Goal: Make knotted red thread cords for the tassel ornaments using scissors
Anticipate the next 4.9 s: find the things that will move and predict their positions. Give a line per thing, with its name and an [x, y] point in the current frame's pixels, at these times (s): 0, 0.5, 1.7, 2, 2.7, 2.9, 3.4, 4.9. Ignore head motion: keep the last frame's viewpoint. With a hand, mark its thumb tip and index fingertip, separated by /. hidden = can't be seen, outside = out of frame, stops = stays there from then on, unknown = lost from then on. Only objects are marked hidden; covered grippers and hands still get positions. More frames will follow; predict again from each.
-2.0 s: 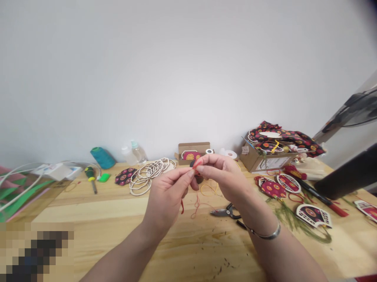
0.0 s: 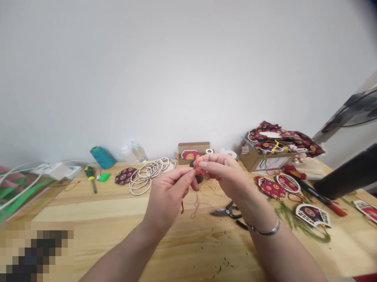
left hand: [193, 172]/[197, 181] [194, 171]/[199, 180] [194, 171]/[198, 181] [194, 171]/[197, 182] [193, 171]/[196, 182] [193, 170]/[196, 181] [190, 170]/[194, 183] [186, 167]/[189, 177]
right hand: [199, 164]/[198, 169] [197, 164]/[197, 170] [196, 168]/[198, 170] [196, 167]/[198, 169] [195, 168]/[199, 168] [195, 167]/[199, 168] [198, 161]/[201, 163] [203, 153]/[199, 165]

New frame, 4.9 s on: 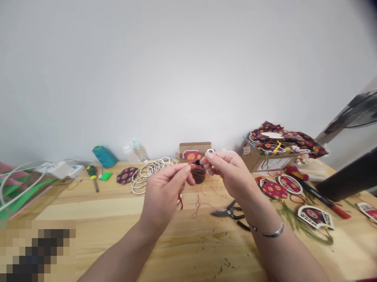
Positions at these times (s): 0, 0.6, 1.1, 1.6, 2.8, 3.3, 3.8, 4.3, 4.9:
red cord bundle: [192, 166] [192, 166] [194, 167] [195, 168] [200, 173] [197, 168] [193, 169] [196, 169] [191, 190]
thin golden thread: [211, 186] [211, 186] [211, 186] [211, 186] [211, 186] [211, 186] [216, 185] [233, 173] [224, 179]
left hand: [188, 167]/[191, 177] [187, 165]/[190, 176] [191, 169]/[195, 178] [194, 171]/[197, 181] [199, 174]/[204, 186] [195, 173]/[199, 180] [190, 173]/[196, 174] [194, 171]/[198, 179] [194, 191]/[190, 197]
right hand: [205, 153]/[201, 165] [200, 167]/[202, 172] [199, 166]/[202, 172] [202, 163]/[205, 169] [200, 163]/[205, 172] [209, 152]/[209, 159] [219, 189]/[218, 189] [234, 166]/[235, 171] [249, 214]/[240, 210]

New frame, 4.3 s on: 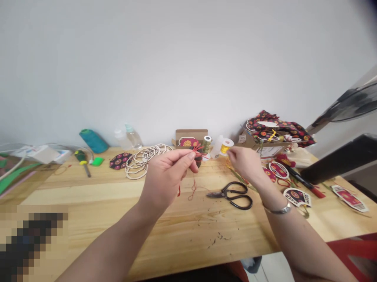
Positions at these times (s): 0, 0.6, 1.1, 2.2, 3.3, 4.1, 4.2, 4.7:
red cord bundle: [195, 153] [188, 174] [191, 178] [196, 180] [195, 185] stops
black scissors: [226, 193] [227, 193] [238, 173] stops
thin red thread piece: [193, 188] [193, 188] [202, 174] [204, 170] stops
thin golden thread: [228, 159] [219, 165] stops
left hand: [193, 154]/[197, 162] [191, 174]/[187, 181] [195, 176]/[194, 182] [197, 184]/[198, 194] [199, 185]/[199, 188] stops
right hand: [230, 153]/[230, 157] [241, 196]/[232, 193] [205, 183]/[202, 184] [195, 183]/[191, 184] [195, 182]/[198, 185] [195, 182]/[198, 185] [195, 182]/[199, 186] [213, 164]/[209, 168]

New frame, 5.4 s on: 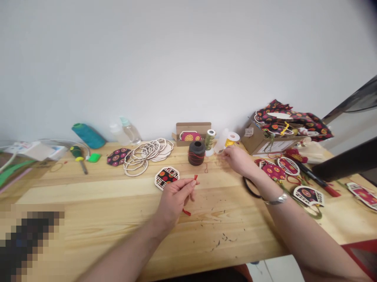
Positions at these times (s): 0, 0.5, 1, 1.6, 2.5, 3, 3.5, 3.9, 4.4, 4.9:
red cord bundle: [195, 179] [197, 179] [196, 180] [186, 167] [195, 178] [195, 179] [199, 187] [202, 190] [201, 190] [196, 192]
thin golden thread: [220, 157] [204, 167] [199, 176] [205, 183] [198, 180] [199, 182] [203, 185] stops
left hand: [198, 180]/[199, 184] [200, 182]/[202, 182] [198, 183]/[201, 185] [193, 172]/[193, 170] [200, 178]/[200, 181] [200, 182]/[199, 184] [201, 189]/[202, 194] [203, 193]/[202, 204] [203, 190]/[203, 201] [194, 179]/[195, 166]
right hand: [225, 156]/[223, 160] [204, 164]/[206, 171] [207, 167]/[199, 159] [203, 179]/[208, 186] [200, 176]/[200, 182] [199, 179]/[199, 178] [202, 184]/[196, 183] [203, 190]/[197, 188] [202, 184]/[202, 190] [204, 181]/[204, 188]

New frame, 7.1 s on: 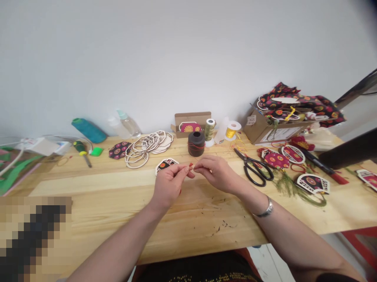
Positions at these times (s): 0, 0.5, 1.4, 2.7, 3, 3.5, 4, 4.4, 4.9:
red cord bundle: [190, 166] [189, 166] [191, 168] [195, 172] [195, 172] [194, 173] [199, 177] [194, 167] [193, 166]
left hand: [189, 167]/[193, 174] [188, 167]/[191, 172] [195, 167]/[193, 168] [199, 172]/[198, 175] [200, 172]/[198, 175] [197, 174]/[197, 179] [200, 178]/[200, 185] [194, 170]/[195, 177] [192, 168]/[195, 173]
right hand: [196, 168]/[194, 171] [195, 172]/[193, 177] [197, 173]/[197, 178] [200, 171]/[201, 175] [199, 171]/[201, 175] [200, 171]/[199, 174] [196, 170]/[197, 174] [194, 169]/[191, 169] [193, 167]/[191, 172]

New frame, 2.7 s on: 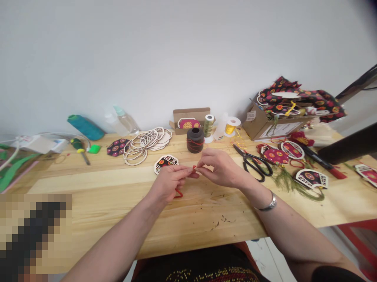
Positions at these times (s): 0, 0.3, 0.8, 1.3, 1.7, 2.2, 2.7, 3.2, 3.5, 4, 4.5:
red cord bundle: [194, 168] [194, 169] [193, 169] [198, 173] [193, 164] [191, 162] [192, 164] [194, 166] [196, 166] [193, 165] [189, 163]
left hand: [198, 169]/[196, 171] [198, 168]/[197, 172] [195, 170]/[196, 176] [198, 174]/[199, 181] [192, 167]/[193, 174] [190, 164]/[194, 169] [192, 166]/[195, 175] [193, 167]/[197, 172] [197, 169]/[198, 172] [191, 170]/[197, 168] [187, 166]/[193, 164]
right hand: [198, 167]/[200, 171] [198, 167]/[200, 172] [198, 167]/[198, 171] [195, 166]/[196, 170] [192, 166]/[190, 165] [191, 163]/[190, 168] [192, 167]/[191, 165] [192, 164]/[196, 169] [192, 165]/[196, 169] [192, 164]/[196, 169] [188, 169]/[187, 165]

